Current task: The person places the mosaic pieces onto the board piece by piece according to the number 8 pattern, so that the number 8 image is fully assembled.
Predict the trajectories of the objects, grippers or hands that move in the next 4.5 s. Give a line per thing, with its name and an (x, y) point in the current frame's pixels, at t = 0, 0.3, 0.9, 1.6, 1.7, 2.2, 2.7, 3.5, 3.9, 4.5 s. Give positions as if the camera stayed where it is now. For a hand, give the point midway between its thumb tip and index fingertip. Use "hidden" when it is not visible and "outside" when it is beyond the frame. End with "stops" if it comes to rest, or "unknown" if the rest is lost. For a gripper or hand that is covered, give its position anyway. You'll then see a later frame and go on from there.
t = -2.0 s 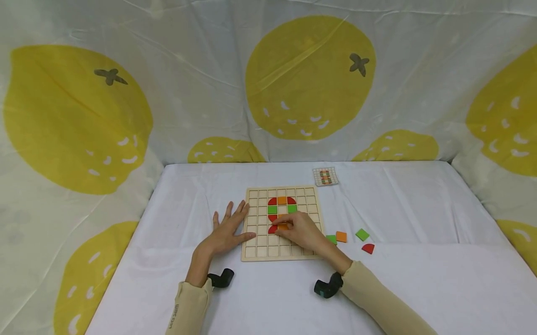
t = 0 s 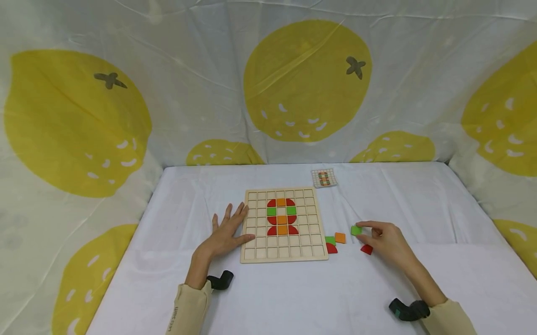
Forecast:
green square tile: (357, 230) (355, 230) (320, 231) (297, 239) stops
right hand: (350, 233) (351, 233) (314, 235) (290, 241) (290, 241) (288, 241) (312, 236) (357, 249) (354, 248) (357, 243)

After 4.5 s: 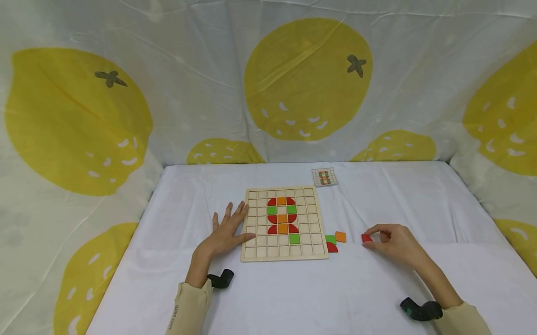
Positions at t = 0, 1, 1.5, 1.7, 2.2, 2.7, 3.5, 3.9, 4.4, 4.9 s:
red quarter-circle tile: (367, 238) (368, 239) (366, 243) (365, 243) (343, 242) (310, 245) (298, 250) stops
right hand: (357, 242) (363, 242) (359, 246) (358, 247) (336, 245) (302, 249) (289, 253) (288, 252) (295, 247) (327, 238)

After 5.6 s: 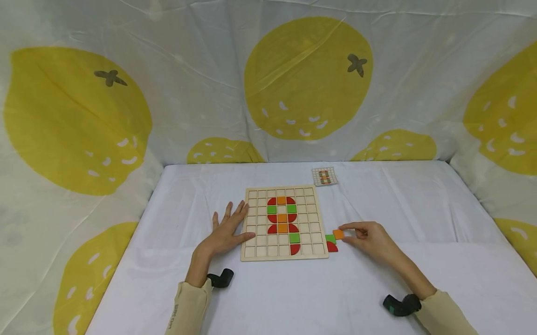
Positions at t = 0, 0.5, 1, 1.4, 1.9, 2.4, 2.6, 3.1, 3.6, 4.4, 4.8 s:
orange square tile: (338, 234) (338, 228) (307, 238) (289, 248) (285, 250) stops
green square tile: (331, 238) (331, 238) (331, 238) (331, 238) (331, 238) (331, 238) (331, 238) (331, 238) (330, 238) (325, 231) (291, 238)
right hand: (334, 235) (333, 231) (302, 240) (283, 250) (279, 252) (278, 252) (280, 251) (320, 239) (326, 240) (318, 235) (285, 241)

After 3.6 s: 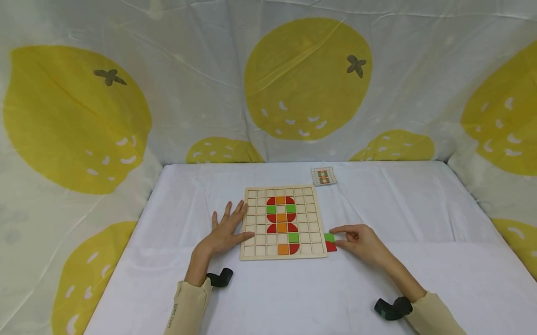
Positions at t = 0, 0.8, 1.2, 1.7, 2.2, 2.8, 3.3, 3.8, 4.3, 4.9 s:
green square tile: (329, 237) (324, 231) (290, 238) (274, 239) stops
right hand: (325, 239) (317, 235) (285, 240) (268, 242) (265, 241) (264, 239) (273, 239) (322, 239) (326, 243) (326, 250)

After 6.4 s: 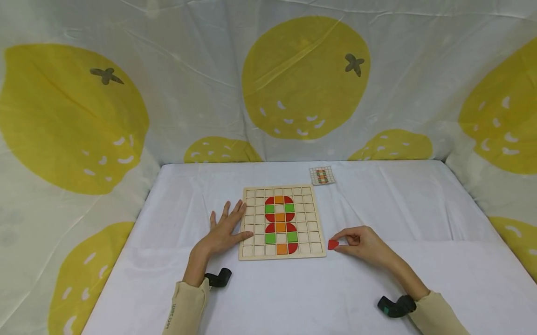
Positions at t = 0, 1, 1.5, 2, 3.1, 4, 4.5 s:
red quarter-circle tile: (333, 245) (284, 251) (273, 249) stops
right hand: (326, 247) (278, 254) (268, 253) (263, 249) (264, 251) (263, 250) (268, 244)

